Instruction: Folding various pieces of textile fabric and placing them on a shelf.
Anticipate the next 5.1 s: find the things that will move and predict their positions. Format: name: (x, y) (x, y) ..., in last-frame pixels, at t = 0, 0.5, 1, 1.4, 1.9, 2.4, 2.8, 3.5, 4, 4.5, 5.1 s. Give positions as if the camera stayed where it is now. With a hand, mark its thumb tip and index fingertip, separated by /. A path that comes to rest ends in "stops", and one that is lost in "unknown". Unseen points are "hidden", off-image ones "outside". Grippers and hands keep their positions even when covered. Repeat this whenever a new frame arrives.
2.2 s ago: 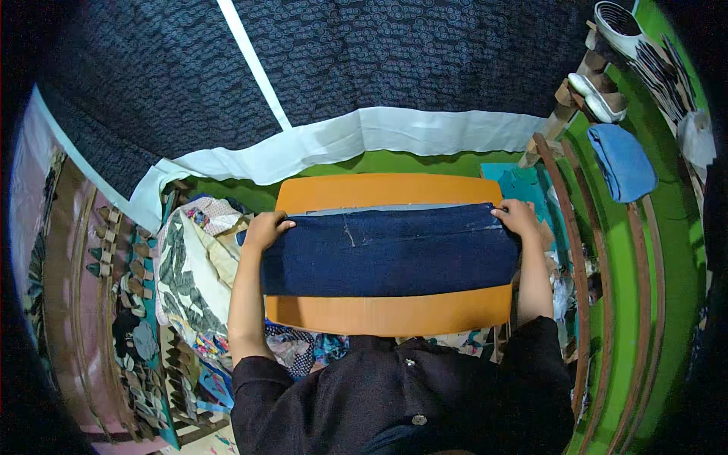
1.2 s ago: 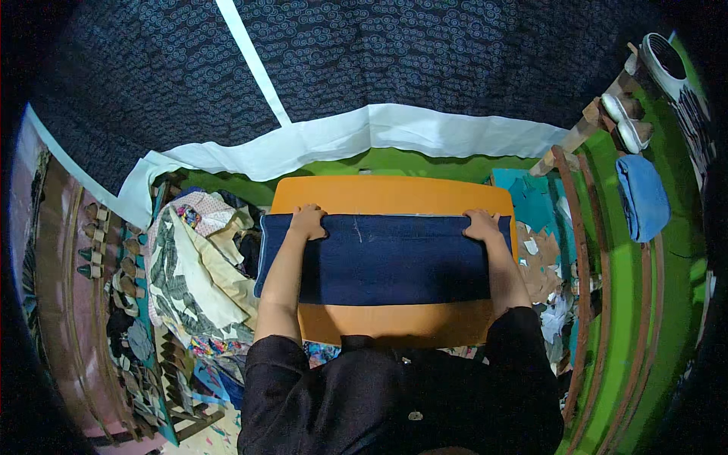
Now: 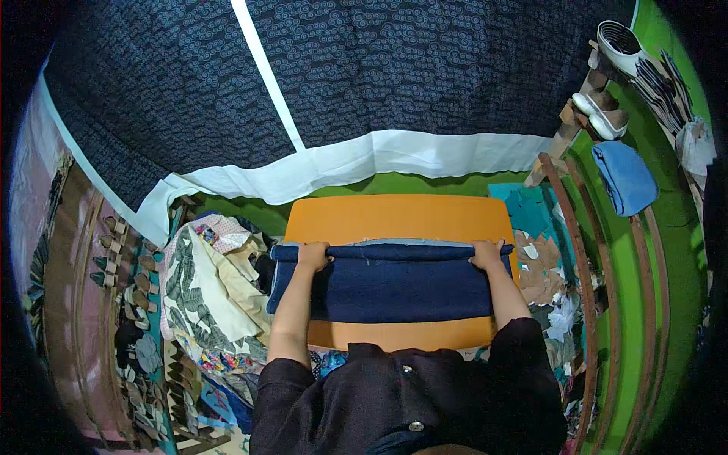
dark blue denim fabric: (389, 282) (394, 215) (398, 267) (400, 265) (403, 267) (398, 268) (376, 264) (388, 266) (379, 278) (379, 275) (375, 272)
left hand: (332, 261)/(325, 252) (301, 247)/(307, 237) (327, 303)/(327, 294) (384, 287)/(379, 265) (387, 287)/(382, 266) (387, 289)/(382, 268) (397, 260)/(405, 266) (470, 261)/(470, 255) (412, 295)/(411, 288) (430, 266)/(403, 249) (416, 257)/(404, 261)
right hand: (472, 263)/(473, 247) (505, 246)/(500, 224) (487, 310)/(484, 288) (484, 293)/(490, 281) (504, 288)/(525, 306) (503, 269)/(515, 255) (425, 295)/(421, 273) (463, 296)/(492, 287) (460, 321)/(469, 286) (461, 242)/(448, 231) (458, 239)/(461, 240)

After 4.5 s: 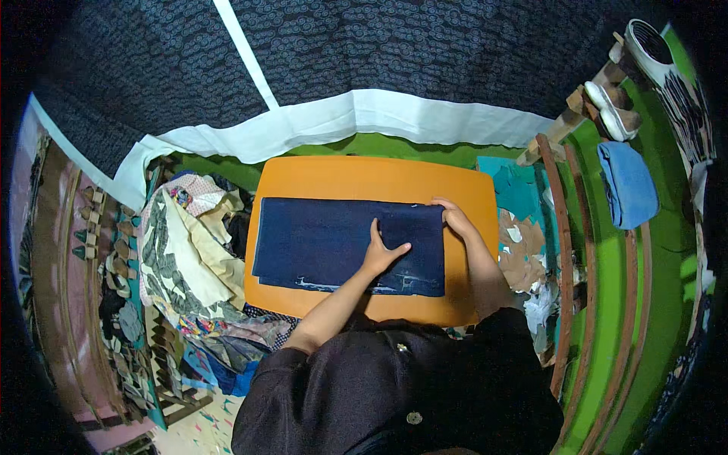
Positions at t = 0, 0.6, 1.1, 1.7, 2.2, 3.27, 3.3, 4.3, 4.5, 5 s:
dark blue denim fabric: (350, 246) (347, 241) (348, 238) (351, 244) (360, 257) (346, 253) (346, 253) (382, 260) (355, 265) (362, 258)
left hand: (404, 242)/(377, 220) (390, 229)/(379, 231) (401, 243)/(394, 220) (395, 253)/(383, 232) (403, 250)/(405, 238) (370, 247)/(360, 226) (374, 250)/(365, 228) (348, 245)/(376, 248) (334, 258)/(336, 255) (345, 253)/(329, 235)
right hand: (441, 217)/(428, 203) (439, 212)/(441, 213) (420, 231)/(428, 211) (437, 260)/(455, 242) (416, 260)/(428, 229) (386, 270)/(400, 247) (386, 270)/(401, 248) (382, 287)/(385, 250) (359, 287)/(357, 259) (371, 262)/(374, 239)

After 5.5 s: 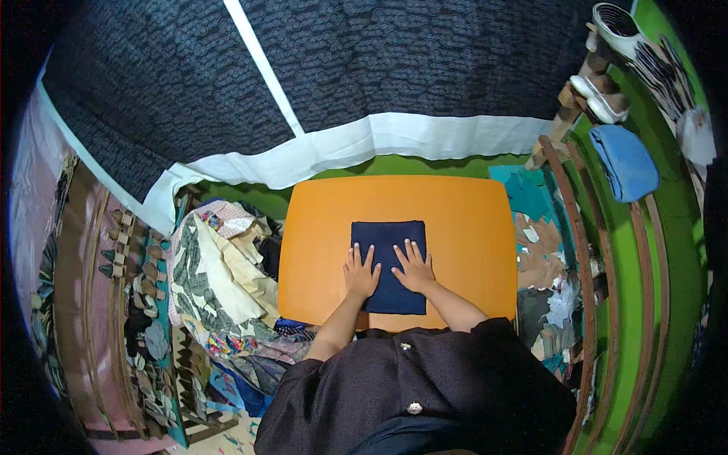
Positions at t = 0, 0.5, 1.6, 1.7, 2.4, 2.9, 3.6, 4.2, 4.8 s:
dark blue denim fabric: (388, 266) (391, 266) (602, 157) (611, 152) (615, 148) (625, 150) stops
left hand: (379, 267)/(370, 247) (367, 259)/(357, 255) (581, 135)/(580, 98) (590, 128)/(592, 93) (602, 129)/(592, 99) (627, 173)/(631, 155) (524, 249)/(531, 233) (354, 339)/(347, 326) (287, 361)/(277, 354)
right hand: (396, 269)/(399, 246) (413, 259)/(426, 251) (643, 176)/(630, 166) (652, 171)/(640, 160) (640, 162)/(640, 167) (633, 162)/(636, 153) (583, 225)/(587, 216) (393, 326)/(392, 318) (303, 346)/(300, 340)

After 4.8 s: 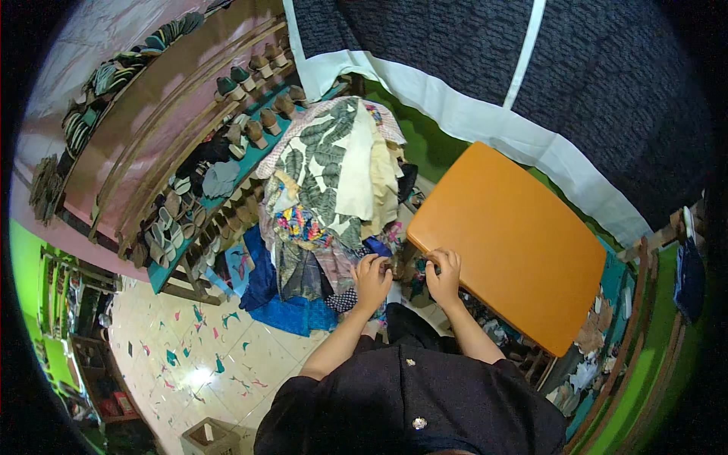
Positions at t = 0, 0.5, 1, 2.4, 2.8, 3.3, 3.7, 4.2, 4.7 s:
cream leaf-print fabric: (332, 165) (331, 157) (327, 156) (410, 300) (505, 385) (527, 401) (525, 389) (544, 394) (543, 383)
left hand: (388, 272)/(384, 259) (363, 193)/(334, 184) (355, 188)/(351, 188) (448, 332)/(465, 326) (472, 328)/(482, 322) (468, 346)/(478, 342) (460, 339)/(472, 334) (478, 341)/(489, 334) (517, 381)/(524, 370)
right hand: (432, 264)/(432, 257) (408, 221)/(407, 213) (407, 225)/(406, 217) (513, 388)/(513, 376) (555, 420)/(575, 420) (568, 422)/(581, 416) (561, 419)/(569, 412) (584, 423)/(583, 418) (530, 388)/(541, 380)

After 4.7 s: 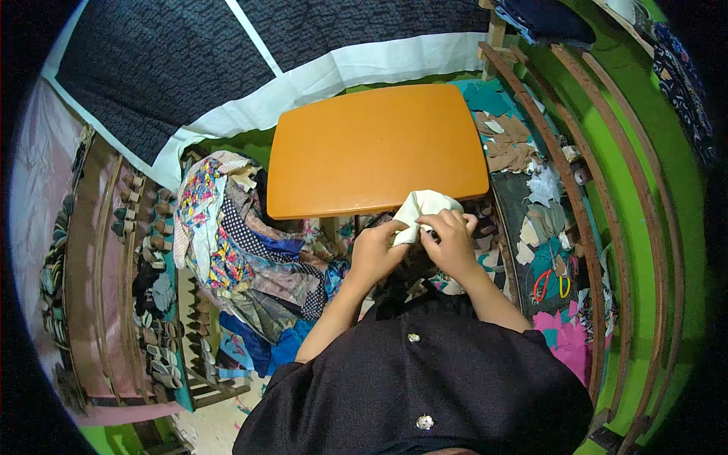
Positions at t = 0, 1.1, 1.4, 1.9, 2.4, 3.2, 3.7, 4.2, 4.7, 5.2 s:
cream leaf-print fabric: (421, 222) (509, 238) (525, 225) (554, 236) (494, 247) (414, 251) (447, 243) (452, 227) (427, 212) (370, 240)
left hand: (402, 243)/(400, 229) (431, 258)/(428, 238) (447, 252)/(450, 240) (467, 270)/(468, 237) (385, 218)/(389, 205) (399, 214)/(402, 201) (412, 257)/(409, 242) (352, 224)/(350, 216) (290, 169)/(296, 158) (349, 189)/(354, 170)
right hand: (421, 237)/(422, 221) (559, 222)/(560, 216) (582, 211)/(583, 203) (628, 213)/(633, 202) (572, 254)/(565, 247) (414, 230)/(416, 218) (486, 190)/(479, 182) (532, 192)/(527, 185) (538, 184)/(536, 175) (442, 215)/(451, 199)

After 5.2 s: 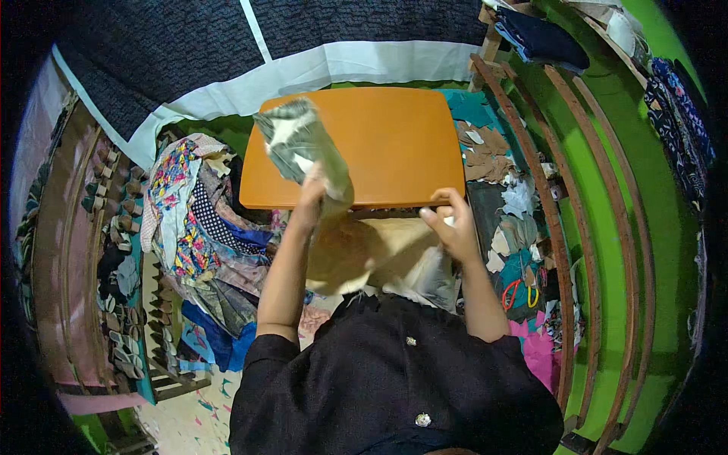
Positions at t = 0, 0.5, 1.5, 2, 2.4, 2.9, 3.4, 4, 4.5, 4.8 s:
cream leaf-print fabric: (347, 233) (391, 236) (387, 236) (393, 242) (377, 247) (381, 248) (375, 256) (314, 218) (307, 222) (344, 209)
left hand: (330, 180)/(336, 162) (380, 239)/(389, 226) (395, 224)/(398, 228) (386, 228)/(390, 228) (353, 199)/(371, 211) (360, 214)/(373, 226) (358, 236)/(375, 216) (252, 166)/(259, 157) (206, 157)/(216, 155) (218, 141)/(228, 130)
right hand: (423, 214)/(432, 200) (395, 233)/(394, 228) (406, 227)/(406, 206) (422, 216)/(418, 211) (413, 224)/(407, 218) (378, 228)/(384, 221) (383, 258)/(377, 220) (389, 261)/(381, 250) (399, 248)/(385, 239) (452, 201)/(454, 182)

